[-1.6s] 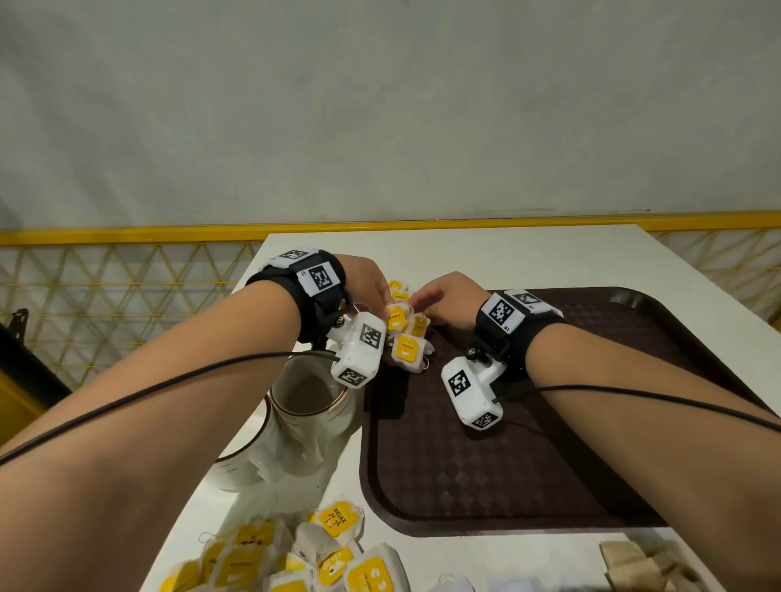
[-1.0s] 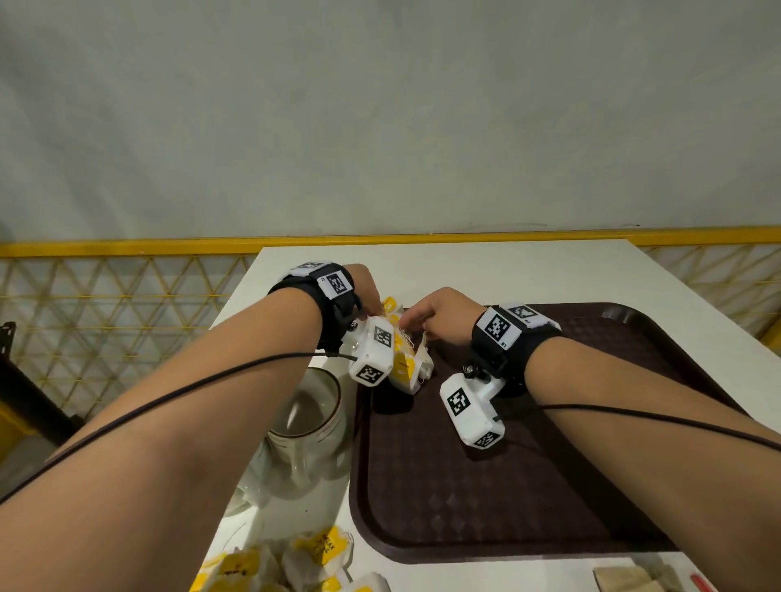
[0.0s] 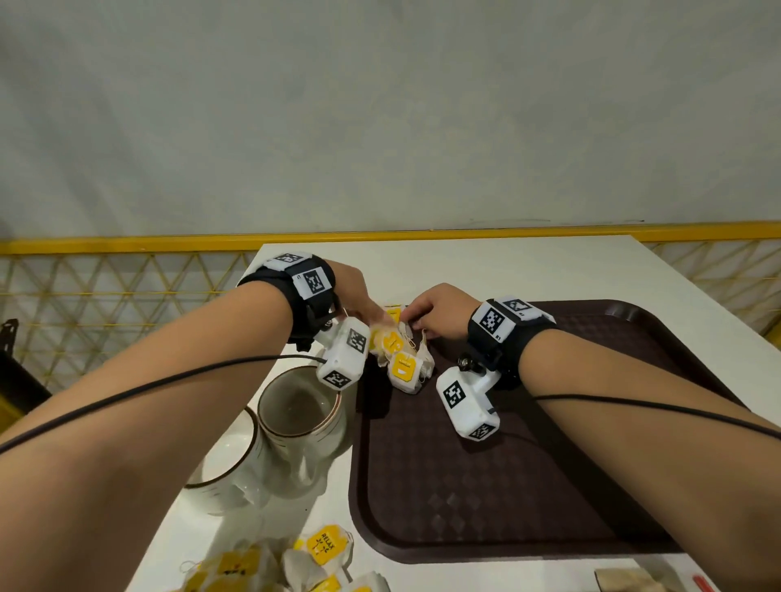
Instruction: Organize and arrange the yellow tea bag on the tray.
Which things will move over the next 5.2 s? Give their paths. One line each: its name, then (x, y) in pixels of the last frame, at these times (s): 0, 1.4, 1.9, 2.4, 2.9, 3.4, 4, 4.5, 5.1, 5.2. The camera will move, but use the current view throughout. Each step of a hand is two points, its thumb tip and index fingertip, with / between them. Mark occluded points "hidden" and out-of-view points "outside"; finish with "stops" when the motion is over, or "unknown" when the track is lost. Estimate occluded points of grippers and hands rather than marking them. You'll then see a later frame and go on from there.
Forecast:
left hand: (387, 317)/(363, 324) (377, 310)/(376, 305) (367, 317)/(359, 315) (364, 316)/(363, 315) (373, 324)/(379, 322) (372, 325)/(364, 325) (373, 323)/(375, 322) (371, 316)/(367, 311) (372, 323)/(366, 323) (371, 323)/(369, 322)
right hand: (422, 324)/(401, 321) (428, 317)/(402, 317) (424, 320)/(402, 319) (407, 330)/(398, 329) (398, 328)/(394, 316) (417, 326)/(398, 320) (405, 325)/(397, 320) (388, 325)/(395, 314) (395, 322)/(402, 317) (395, 319)/(403, 324)

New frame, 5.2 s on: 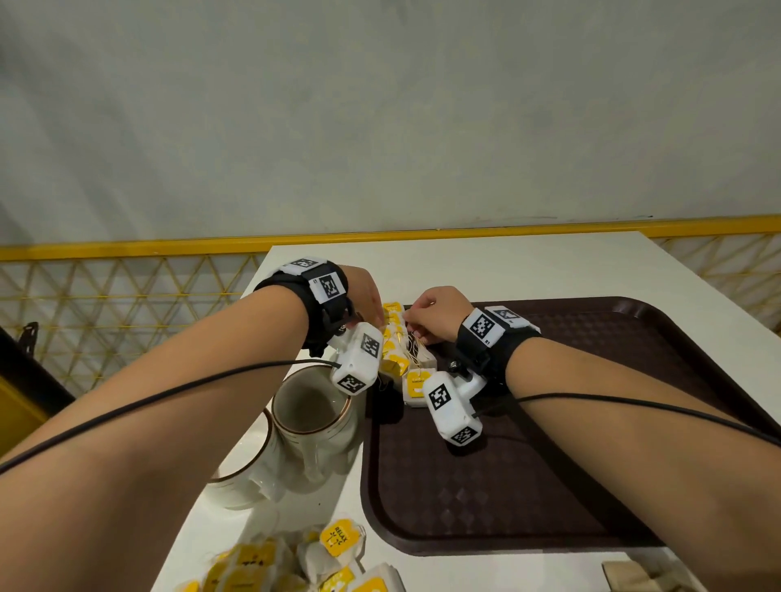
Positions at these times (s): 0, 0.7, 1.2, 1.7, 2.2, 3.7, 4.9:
left hand: (380, 323)/(378, 322) (385, 324)/(379, 320) (386, 314)/(381, 311) (383, 319)/(379, 320) (382, 316)/(369, 320) (379, 337)/(375, 335) (379, 351)/(368, 346)
right hand: (404, 318)/(412, 323) (403, 336)/(402, 321) (395, 329)/(405, 328) (409, 339)/(408, 324) (395, 348)/(406, 322) (417, 336)/(401, 323) (411, 372)/(410, 358)

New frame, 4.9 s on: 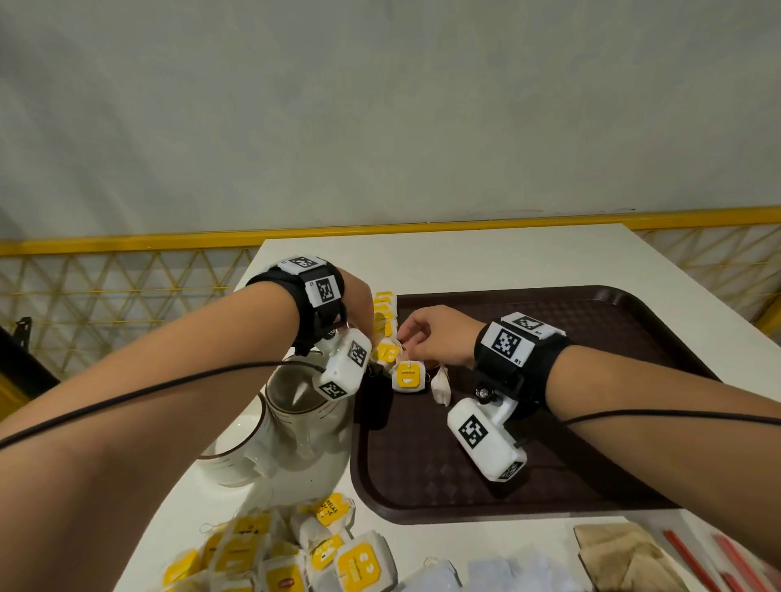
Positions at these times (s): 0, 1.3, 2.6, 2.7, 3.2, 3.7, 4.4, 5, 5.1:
yellow-tagged tea bag: (409, 376) (409, 376) (409, 376) (409, 376) (392, 382) (386, 373) hidden hidden hidden
yellow-tagged tea bag: (441, 386) (441, 386) (441, 386) (441, 386) (441, 386) (425, 395) (387, 390) stops
left hand: (369, 337)/(359, 334) (374, 334)/(374, 336) (370, 338)/(368, 337) (370, 332)/(367, 332) (380, 356)/(383, 347) (378, 359)/(381, 352) (375, 365)/(379, 355) (382, 352)/(373, 347) (380, 364)/(369, 358)
right hand: (400, 357)/(399, 344) (398, 364)/(398, 345) (388, 376)/(401, 354) (389, 375)/(402, 353) (392, 387)/(391, 359) (420, 401)/(413, 374) (389, 400)/(392, 371) (393, 401)/(399, 393) (393, 398)/(398, 393)

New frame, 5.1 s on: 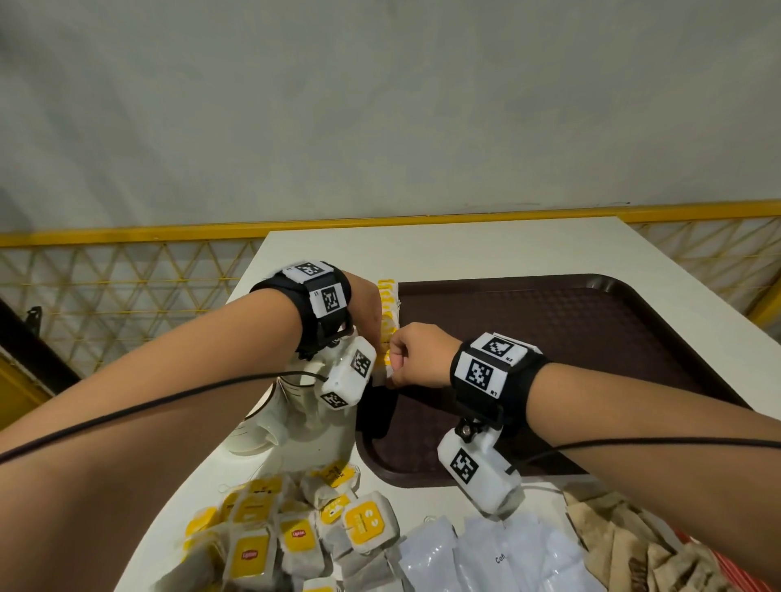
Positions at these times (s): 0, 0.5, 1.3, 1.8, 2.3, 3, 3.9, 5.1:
left hand: (382, 345)/(371, 340) (367, 325)/(354, 318) (374, 315)/(365, 309) (370, 312)/(358, 309) (369, 305)/(360, 303) (367, 299)/(359, 298) (359, 300)/(356, 299) (380, 344)/(368, 334)
right hand: (394, 377)/(399, 371) (407, 356)/(400, 355) (406, 341)/(389, 332) (400, 329)/(387, 324) (401, 320)/(392, 324) (409, 314)/(389, 303) (413, 306)/(404, 300) (396, 383)/(396, 373)

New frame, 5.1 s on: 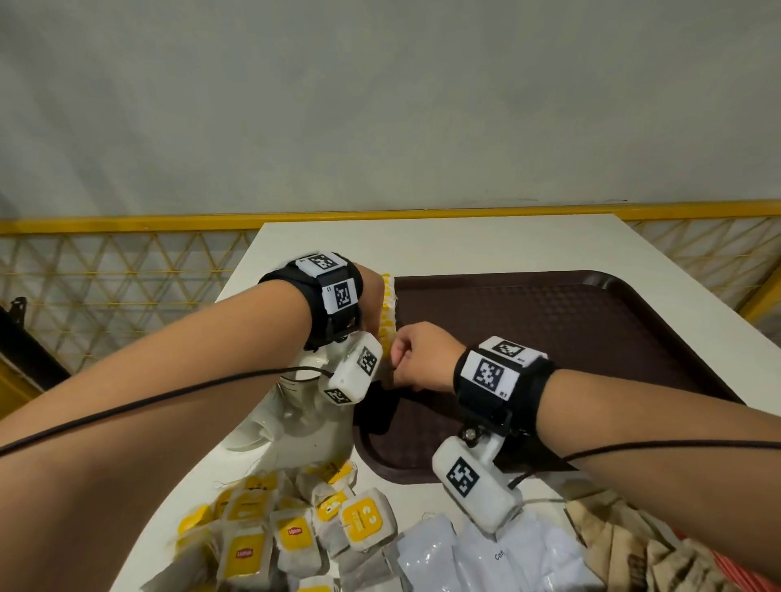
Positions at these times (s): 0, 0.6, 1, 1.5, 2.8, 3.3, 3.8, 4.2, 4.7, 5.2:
bunch of yellow-tagged tea bags: hidden hidden hidden (264, 519) (471, 454) (457, 456) (462, 458) (444, 453) (470, 475) (477, 497)
bunch of yellow-tagged tea bags: hidden hidden hidden (329, 522) (543, 460) (549, 484) (624, 483) (542, 493) (613, 503) (570, 541)
left hand: (378, 338)/(366, 329) (372, 334)/(368, 333) (356, 432)/(356, 422) (253, 581)/(289, 513) (492, 434)/(502, 418) (476, 436)/(481, 415) (477, 439)/(484, 416) (457, 427)/(460, 410) (479, 462)/(477, 431) (503, 429)/(518, 446)
right hand: (394, 378)/(395, 368) (396, 359)/(393, 361) (350, 524)/(340, 478) (330, 563)/(307, 497) (550, 424)/(554, 405) (510, 488)/(502, 458) (590, 457)/(598, 434) (493, 531)/(503, 509) (596, 497)/(566, 444) (545, 554)/(515, 477)

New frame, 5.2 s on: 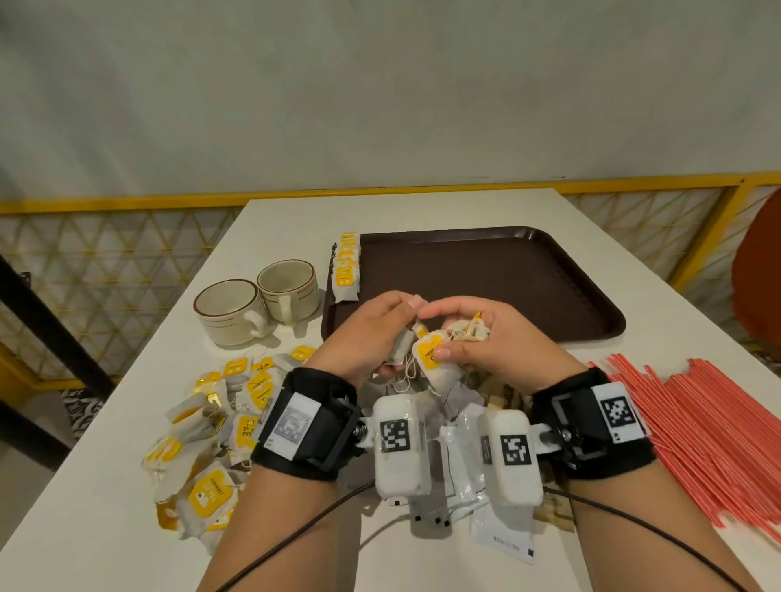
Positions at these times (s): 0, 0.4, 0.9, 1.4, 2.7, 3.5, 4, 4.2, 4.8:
bunch of yellow-tagged tea bags: (402, 345) (401, 363) (398, 358) (408, 325) (403, 314) (420, 310) hidden hidden hidden
bunch of yellow-tagged tea bags: (449, 345) (446, 354) (448, 333) (456, 325) (448, 332) (455, 322) (450, 335) (446, 338) (458, 334)
left hand: (417, 296)/(430, 312) (422, 318)/(436, 322) (417, 311)/(425, 323) (408, 308)/(417, 312) (403, 309)/(396, 297) (422, 313)/(428, 297) (424, 327)/(438, 323) (423, 329)/(437, 325) (423, 338)/(432, 340)
right hand: (433, 353)/(417, 313) (429, 363)/(424, 341) (433, 334)/(430, 296) (444, 322)/(438, 286) (439, 326)/(433, 324) (441, 315)/(438, 313) (436, 332)/(431, 292) (430, 336)/(425, 317) (444, 332)/(446, 323)

